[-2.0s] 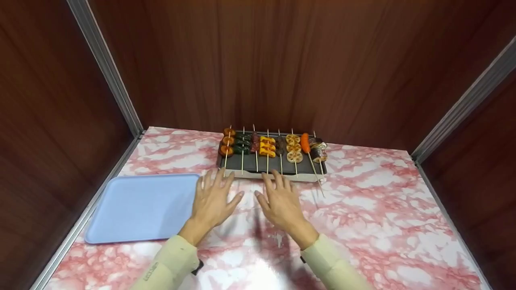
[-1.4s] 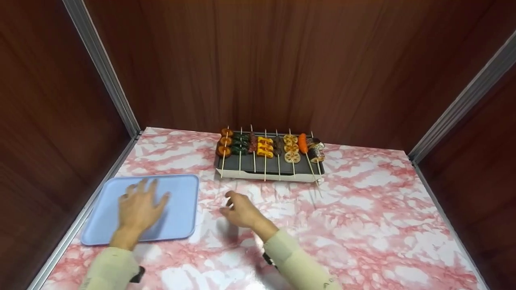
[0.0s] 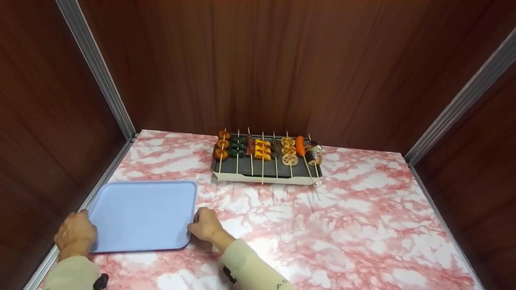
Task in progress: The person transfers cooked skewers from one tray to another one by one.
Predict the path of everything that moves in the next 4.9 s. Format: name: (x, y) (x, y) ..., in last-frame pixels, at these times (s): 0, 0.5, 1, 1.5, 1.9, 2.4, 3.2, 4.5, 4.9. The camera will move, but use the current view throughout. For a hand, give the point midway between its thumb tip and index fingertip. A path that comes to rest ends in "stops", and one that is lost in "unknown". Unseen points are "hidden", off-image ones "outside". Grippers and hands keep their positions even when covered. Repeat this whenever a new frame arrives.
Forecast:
light blue plastic tray: (143, 216) (145, 222) (158, 217) (174, 215) (189, 215) (206, 216) (234, 216) (269, 222) (268, 224)
left hand: (91, 216) (95, 222) (106, 219) (121, 217) (135, 217) (152, 218) (183, 214) (222, 218) (224, 220)
right hand: (198, 222) (200, 227) (216, 225) (234, 224) (248, 224) (265, 226) (292, 229) (325, 236) (325, 236)

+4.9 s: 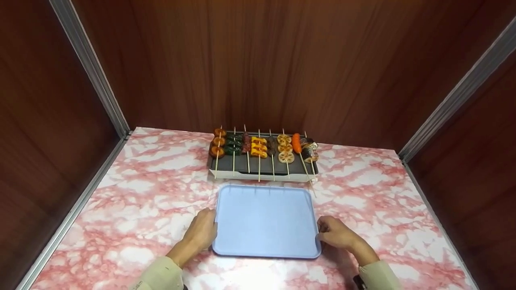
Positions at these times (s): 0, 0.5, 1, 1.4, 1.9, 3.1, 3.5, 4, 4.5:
black and silver fish skewer: (309, 151) (309, 151) (309, 151) (309, 151) (309, 151) (308, 150) (309, 150) (314, 148) (320, 150)
left hand: (220, 218) (226, 205) stops
right hand: (322, 233) (321, 233) (320, 233) (321, 232) (330, 207) (316, 167) (317, 167) (319, 168) (326, 173)

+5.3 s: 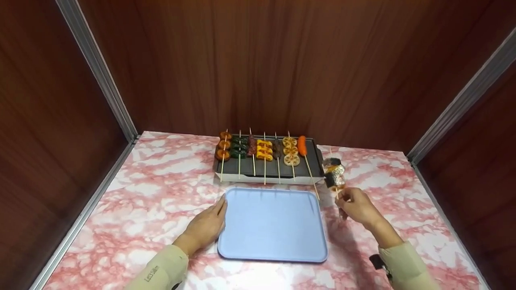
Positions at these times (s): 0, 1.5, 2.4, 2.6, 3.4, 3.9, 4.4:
black and silver fish skewer: (334, 174) (328, 207) (320, 215) stops
right hand: (340, 199) (335, 233) (329, 242) (328, 241) (329, 237) (336, 215) (336, 187)

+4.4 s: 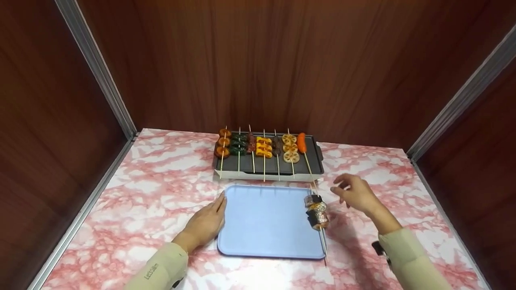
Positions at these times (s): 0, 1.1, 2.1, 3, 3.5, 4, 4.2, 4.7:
orange sausage skewer: (302, 143) (302, 143) (302, 144) (319, 137) (326, 142) (330, 155) (330, 161) (320, 183)
right hand: (336, 184) (316, 172) (317, 173) (326, 175) (333, 184) (339, 200) (341, 206) (334, 229)

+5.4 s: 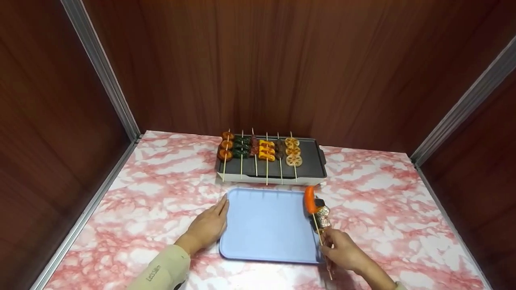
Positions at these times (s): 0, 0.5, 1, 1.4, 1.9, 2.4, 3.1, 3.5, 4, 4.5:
right hand: (323, 244) (319, 245) (317, 246) (315, 246) (316, 240) (328, 218) (330, 184) (320, 173) (304, 169) (302, 170)

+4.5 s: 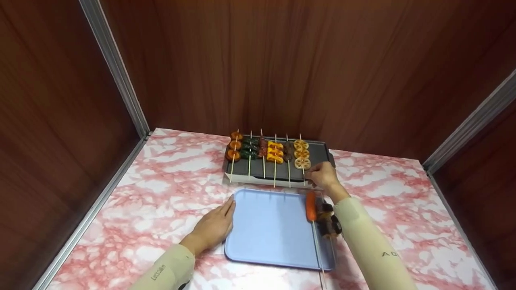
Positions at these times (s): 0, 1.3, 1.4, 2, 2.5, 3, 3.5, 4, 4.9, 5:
lotus root slice skewer: (302, 154) (319, 149) (321, 150) (330, 157) (328, 178) (322, 205) (312, 214) (305, 218) (299, 222) (298, 221)
right hand: (310, 173) (325, 174) (327, 176) (338, 188) (336, 209) (329, 236) (320, 247) (314, 251) (308, 249) (307, 248)

